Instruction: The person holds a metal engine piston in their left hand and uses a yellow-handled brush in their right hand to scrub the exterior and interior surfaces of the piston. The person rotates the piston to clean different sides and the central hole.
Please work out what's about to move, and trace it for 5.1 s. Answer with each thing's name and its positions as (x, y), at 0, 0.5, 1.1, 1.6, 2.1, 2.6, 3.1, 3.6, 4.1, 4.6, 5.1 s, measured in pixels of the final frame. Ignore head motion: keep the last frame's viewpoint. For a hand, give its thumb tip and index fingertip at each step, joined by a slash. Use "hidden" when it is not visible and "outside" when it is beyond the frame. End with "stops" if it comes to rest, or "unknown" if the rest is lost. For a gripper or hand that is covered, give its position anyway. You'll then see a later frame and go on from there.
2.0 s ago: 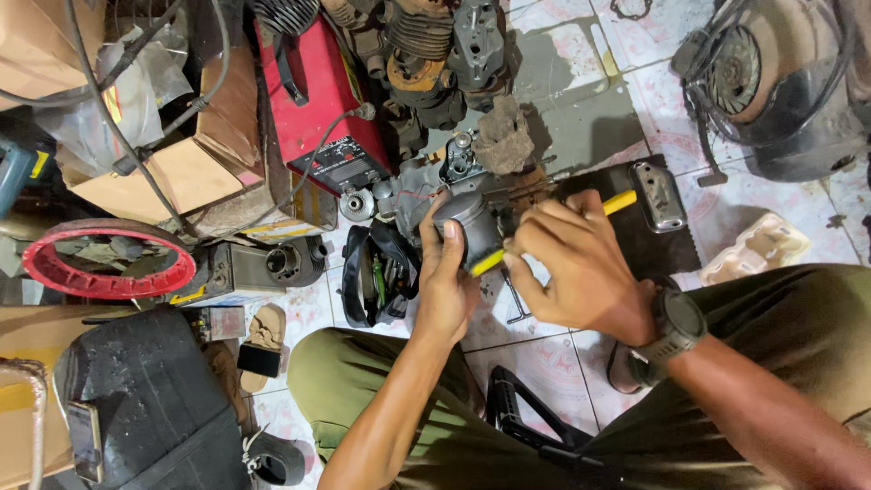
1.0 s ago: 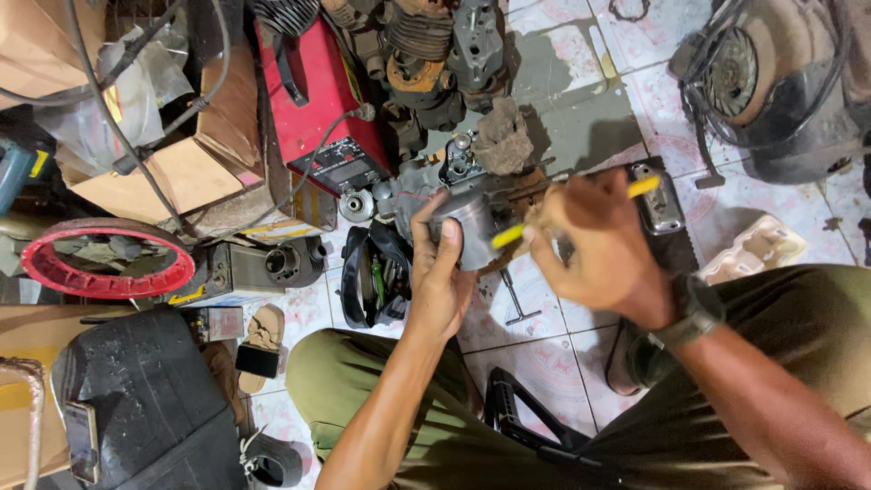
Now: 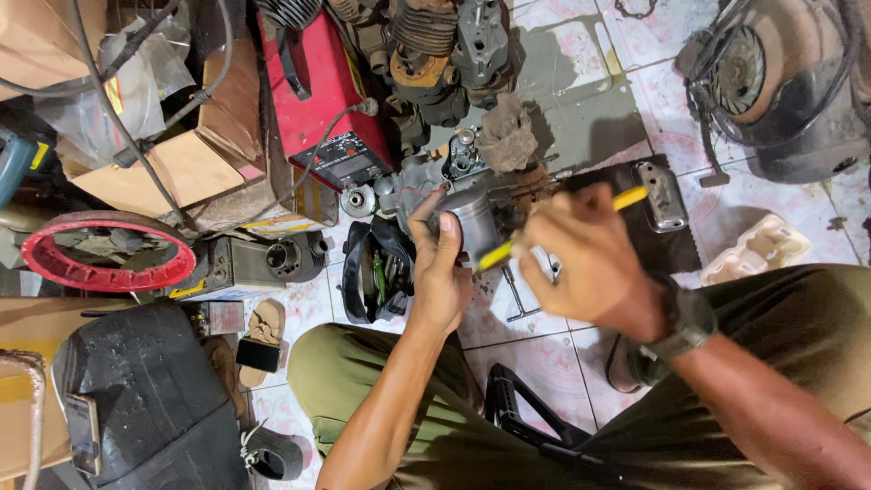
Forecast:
yellow-handled brush: (561, 229) (558, 234) (563, 225) (558, 229) (581, 207) (577, 212) (564, 223) (571, 217) (581, 207) (586, 201) (569, 213)
left hand: (443, 214)/(440, 189) (438, 220)/(440, 196) (445, 216)/(438, 191) (447, 218)/(439, 193) (453, 217)/(452, 190) (439, 222)/(441, 195) (440, 225)/(437, 195) (503, 257)/(441, 198) stops
right hand: (517, 248)/(531, 256) (514, 253)/(527, 261) (522, 245)/(537, 249) (520, 249)/(530, 254) (539, 222)/(552, 227) (535, 228)/(545, 231) (523, 241)/(535, 246) (533, 231)/(543, 238) (540, 219)/(553, 223) (546, 213)/(564, 217) (532, 223)/(538, 226)

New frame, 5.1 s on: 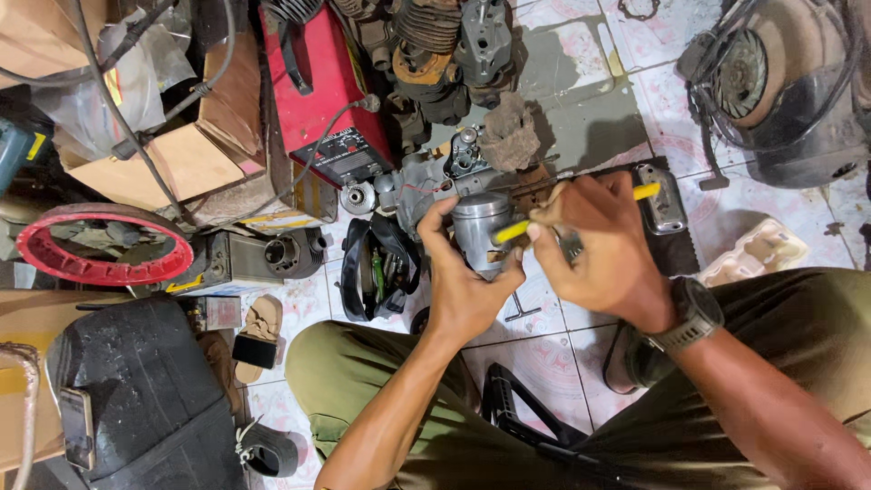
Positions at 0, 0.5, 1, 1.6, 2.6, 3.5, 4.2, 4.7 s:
grey metal engine piston: (483, 231) (484, 232) (482, 232) (478, 225) (465, 229) stops
yellow-handled brush: (576, 214) (574, 220) (577, 218) (570, 223) (589, 210) (583, 214) (558, 234) (582, 217)
left hand: (513, 258)/(448, 201) (516, 259)/(457, 200) (507, 261)/(450, 197) (512, 251)/(440, 181) (503, 246)/(427, 191) stops
right hand: (538, 224)/(545, 226) (530, 240)/(540, 243) (535, 236)/(541, 241) (526, 243)/(536, 248) (544, 224)/(560, 229) (538, 227)/(547, 231) (511, 252)/(520, 259) (536, 234)/(545, 237)

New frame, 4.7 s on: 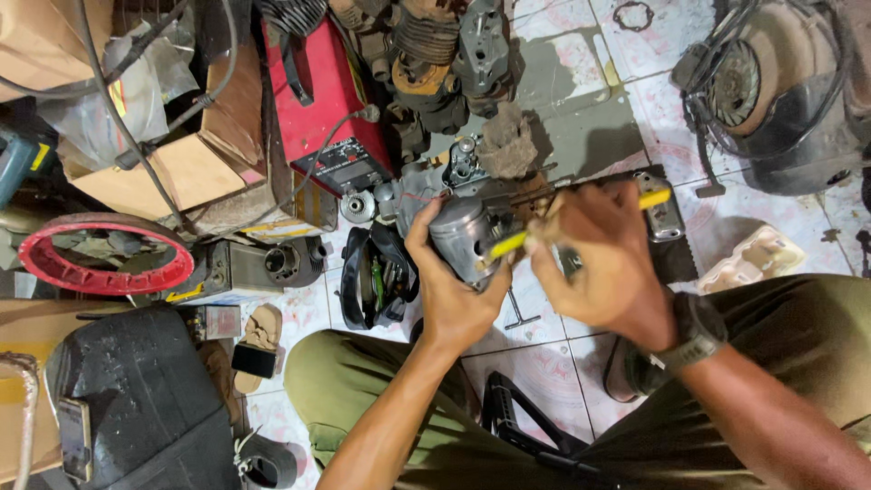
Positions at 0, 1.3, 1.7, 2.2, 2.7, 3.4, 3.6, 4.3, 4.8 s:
grey metal engine piston: (464, 240) (468, 237) (464, 239) (470, 268) (475, 289) (471, 295) stops
yellow-handled brush: (578, 225) (558, 242) (568, 230) (573, 240) (563, 271) (559, 277) (549, 288) (557, 283) (560, 278)
left hand: (508, 259)/(430, 204) (509, 260)/(433, 204) (504, 260)/(433, 201) (436, 264)/(444, 218) (439, 277)/(461, 243) (427, 280)/(454, 254) (426, 282)/(455, 254) (419, 286)/(446, 258) (421, 283)/(449, 255)
right hand: (533, 241)/(542, 244) (512, 260)/(523, 267) (523, 250)/(534, 253) (551, 244)/(549, 229) (541, 279)/(542, 275) (529, 290)/(536, 290) (516, 303)/(526, 306) (523, 297)/(535, 298) (525, 288)/(536, 290)

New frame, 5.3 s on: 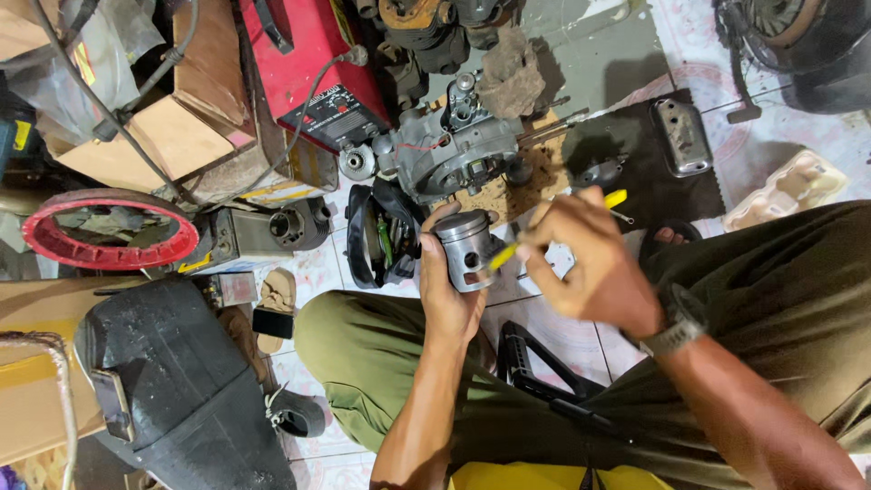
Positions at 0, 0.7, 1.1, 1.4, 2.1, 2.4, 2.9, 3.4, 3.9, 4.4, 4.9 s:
grey metal engine piston: (467, 250) (466, 252) (466, 251) (464, 251) (450, 235) (452, 239) (442, 238) (448, 247) stops
yellow-handled brush: (557, 230) (560, 233) (549, 242) (550, 239) (557, 228) (535, 247) (563, 316) (534, 328) (540, 329) (539, 327) (529, 343)
left hand: (418, 239)/(447, 208) (415, 241)/(445, 210) (416, 241)/(445, 209) (417, 242)/(441, 209) (409, 228)/(439, 212) (413, 224)/(432, 210) (400, 234)/(440, 206) (425, 240)/(440, 205) (428, 248)/(435, 208) (419, 250)/(425, 208) (417, 247)/(431, 206)
right hand: (521, 246)/(531, 252) (519, 249)/(534, 254) (508, 261)/(524, 265) (511, 258)/(527, 262) (554, 228)/(555, 213) (548, 248)/(522, 242) (538, 327)/(534, 251) (499, 317)/(479, 291) (505, 309)/(487, 289) (506, 308)/(492, 286) (503, 329)/(489, 300)

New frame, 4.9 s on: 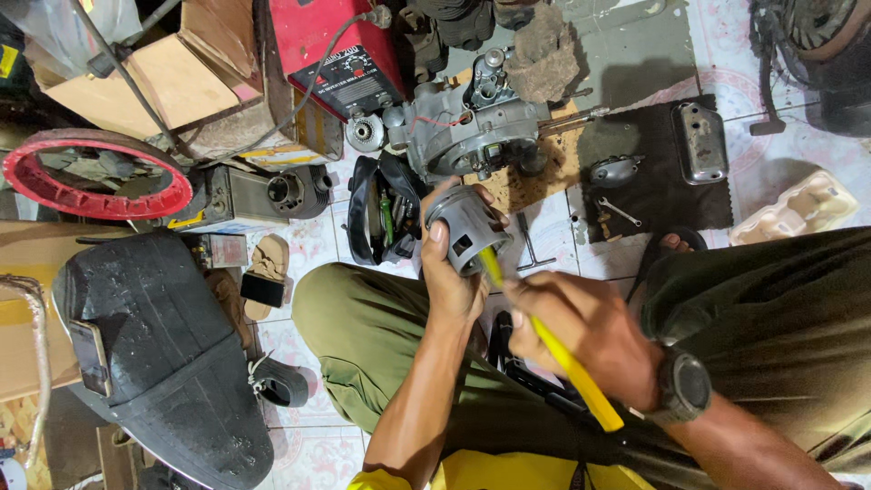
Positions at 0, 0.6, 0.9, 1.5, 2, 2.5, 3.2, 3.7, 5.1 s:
yellow-handled brush: (547, 336) (546, 343) (540, 343) (549, 348) (547, 347) (549, 348) (547, 338) (547, 336) (560, 323)
left hand: (440, 226)/(456, 184) (445, 230)/(461, 186) (442, 229)/(457, 185) (439, 232)/(455, 186) (435, 229)/(452, 182) (434, 231)/(451, 184) (442, 229)/(455, 186) (435, 232)/(452, 185) (429, 212)/(467, 188)
right hand: (520, 319)/(511, 288) (517, 316)/(513, 293) (522, 309)/(508, 295) (522, 319)/(509, 298) (512, 316)/(511, 310) (515, 321)/(520, 320) (523, 305)/(507, 293) (516, 302)/(515, 304) (545, 310)/(513, 282)

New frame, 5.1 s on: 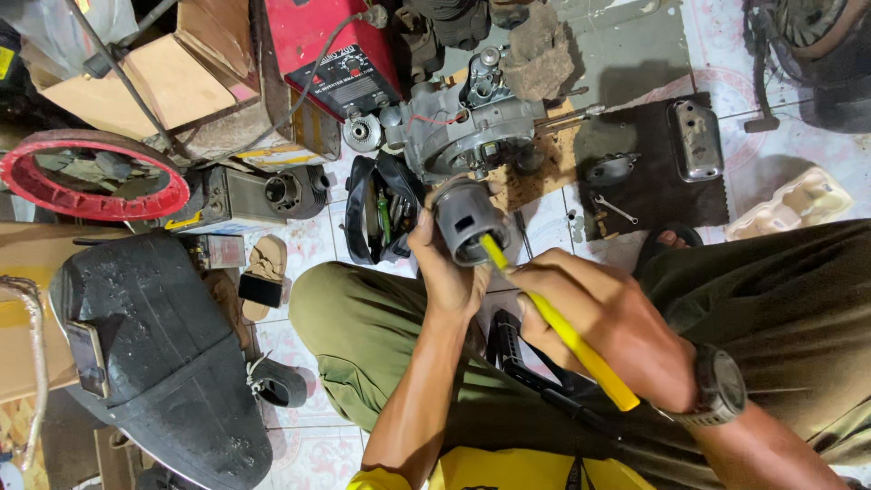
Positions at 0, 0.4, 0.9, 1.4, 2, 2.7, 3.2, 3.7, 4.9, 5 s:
grey metal engine piston: (470, 223) (497, 225) (499, 229) (497, 227) (500, 228) (493, 225) (495, 227) (495, 228) (478, 222) (477, 222)
yellow-handled brush: (555, 318) (559, 287) (558, 286) (569, 286) (569, 282) (581, 294) (568, 282) (575, 284) (580, 286) (585, 293)
left hand: (425, 211)/(463, 187) (475, 211)/(489, 196) (478, 209)/(492, 203) (477, 209)/(485, 204) (484, 213)/(491, 204) (473, 210)/(481, 199) (476, 213)/(483, 202) (476, 214)/(485, 200) (459, 210)/(465, 194) (458, 209)/(465, 194)
right hand: (540, 306)/(508, 278) (529, 279)/(521, 251) (522, 280)/(522, 254) (527, 281)/(523, 258) (525, 279)/(521, 255) (545, 279)/(534, 272) (530, 263)/(519, 254) (536, 263)/(525, 252) (544, 274)/(531, 261) (551, 280)/(541, 274)

